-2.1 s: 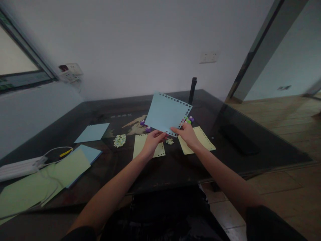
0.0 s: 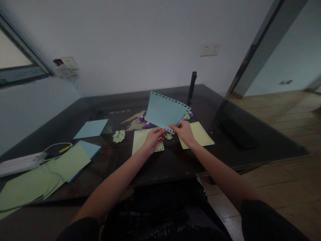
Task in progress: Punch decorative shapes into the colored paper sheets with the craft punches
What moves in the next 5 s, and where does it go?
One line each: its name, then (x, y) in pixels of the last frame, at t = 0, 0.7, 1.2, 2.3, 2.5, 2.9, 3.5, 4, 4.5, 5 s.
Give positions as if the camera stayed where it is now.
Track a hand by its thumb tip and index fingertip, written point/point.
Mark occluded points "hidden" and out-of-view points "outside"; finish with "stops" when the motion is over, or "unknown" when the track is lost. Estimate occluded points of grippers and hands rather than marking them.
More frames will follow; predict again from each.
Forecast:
blue paper sheet with punched edges: (167, 112) (168, 110) (169, 113) (169, 113) (169, 113) (165, 114) (164, 115) (161, 113) (163, 113) (174, 106)
right hand: (170, 126)/(170, 126) (170, 125)/(170, 124) (166, 129)/(167, 129) (168, 132)/(168, 133) (168, 132)/(169, 134) (168, 133)/(169, 134) (168, 133)/(168, 134) (167, 132)/(167, 132) (166, 131)/(167, 131) (172, 124)/(174, 127)

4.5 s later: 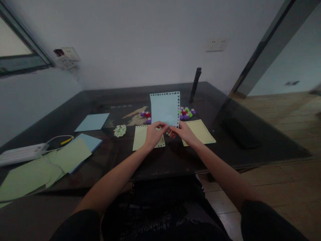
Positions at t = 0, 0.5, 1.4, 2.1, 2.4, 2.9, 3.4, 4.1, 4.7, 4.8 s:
blue paper sheet with punched edges: (166, 109) (177, 102) (181, 100) (172, 107) (174, 110) (196, 117) (197, 128) (196, 132) stops
left hand: (167, 126)/(167, 127) (168, 127)/(168, 128) (168, 133)/(170, 131) (155, 114)/(160, 118) (164, 122)/(164, 122) (184, 127)/(179, 116) (183, 135)/(185, 134) (183, 137)/(185, 132) (171, 119)/(173, 114) (171, 118)/(172, 113)
right hand: (168, 127)/(169, 128) (175, 120)/(176, 124) (178, 118)/(179, 122) (180, 128)/(182, 132) (182, 128)/(185, 129) (209, 125)/(210, 124) (208, 132)/(209, 126) (208, 134)/(208, 131) stops

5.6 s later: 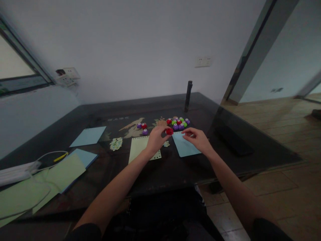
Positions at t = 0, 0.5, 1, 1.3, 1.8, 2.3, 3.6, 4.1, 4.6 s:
red craft punch: (170, 132) (171, 136) (171, 136) (170, 136) (173, 136) (175, 137) hidden (170, 126) (170, 126)
left hand: (170, 135)/(170, 130) (172, 140)/(173, 133) (173, 139)/(173, 134) (172, 139)/(172, 133) (176, 141)/(173, 134) (175, 141)/(174, 134) unknown
right hand: (184, 136)/(182, 134) (176, 139)/(177, 136) (177, 138)/(175, 136) (178, 137)/(176, 137) (177, 141)/(176, 139) (176, 140)/(176, 131) (184, 132)/(182, 132) (176, 141)/(174, 139) (173, 144)/(172, 139)

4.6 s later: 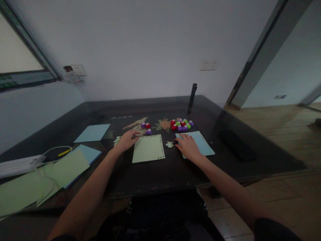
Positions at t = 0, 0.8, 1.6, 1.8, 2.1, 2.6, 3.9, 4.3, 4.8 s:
green paper sheet with punched edges: (149, 148) (149, 148) (147, 147) (147, 143) (144, 134) (147, 129) (126, 118) stops
left hand: (139, 137)/(140, 135) (142, 146)/(142, 137) (140, 143)/(140, 134) (139, 137)/(140, 133) (135, 129)/(135, 126) (143, 139)/(145, 134) (133, 127)/(133, 127) stops
right hand: (177, 145)/(176, 140) (156, 140)/(156, 135) (159, 137)/(157, 135) (158, 134)/(158, 131) (157, 134)/(158, 133) (159, 129)/(160, 129) (149, 133)/(149, 130) (151, 131)/(153, 127) (143, 128)/(142, 125)

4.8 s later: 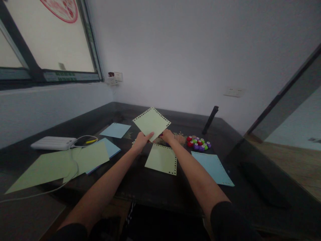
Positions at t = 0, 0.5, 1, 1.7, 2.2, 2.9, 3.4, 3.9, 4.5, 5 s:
green paper sheet with punched edges: (152, 124) (152, 123) (160, 127) (170, 130) (171, 131) (172, 133) (174, 133) (174, 136) stops
purple craft punch: hidden hidden (180, 142) (189, 146) stops
left hand: (154, 133)/(154, 134) (154, 133)/(154, 133) (163, 137)/(162, 138) (172, 143)/(171, 145) (172, 144)/(170, 145) (174, 147)/(171, 145) (175, 147)/(173, 143) (175, 149)/(174, 145) stops
right hand: (160, 137)/(160, 133) (159, 136)/(160, 134) (177, 146)/(175, 138) (189, 147)/(189, 144) (190, 147)/(192, 144) (192, 145)/(191, 143) (191, 145)/(191, 144) stops

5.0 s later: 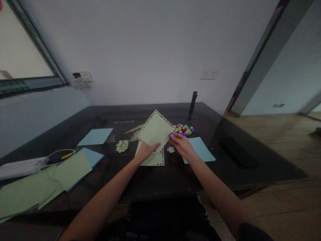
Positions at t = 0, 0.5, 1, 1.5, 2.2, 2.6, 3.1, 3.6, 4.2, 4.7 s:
green paper sheet with punched edges: (156, 131) (157, 131) (157, 131) (157, 131) (158, 131) (158, 132) (158, 132) (156, 130) (151, 126) (152, 126)
purple craft punch: (172, 135) (173, 135) (172, 135) (173, 136) (173, 136) (174, 135) (174, 135) (172, 136) (173, 137) (172, 143)
left hand: (160, 143)/(158, 136) (160, 143)/(158, 135) (160, 143)/(157, 134) (160, 144)/(157, 135) (160, 144)/(158, 135) (161, 145)/(158, 135) (161, 144)/(160, 136) (159, 142)/(158, 135) (155, 138)/(155, 138) (156, 139)/(155, 136)
right hand: (171, 136)/(171, 135) (171, 135)/(172, 135) (171, 135)/(172, 135) (171, 136)/(172, 135) (171, 135)/(173, 135) (171, 135)/(173, 135) (172, 135)/(173, 135) (170, 136)/(171, 134) (174, 132)/(171, 136) (170, 137)/(173, 144)

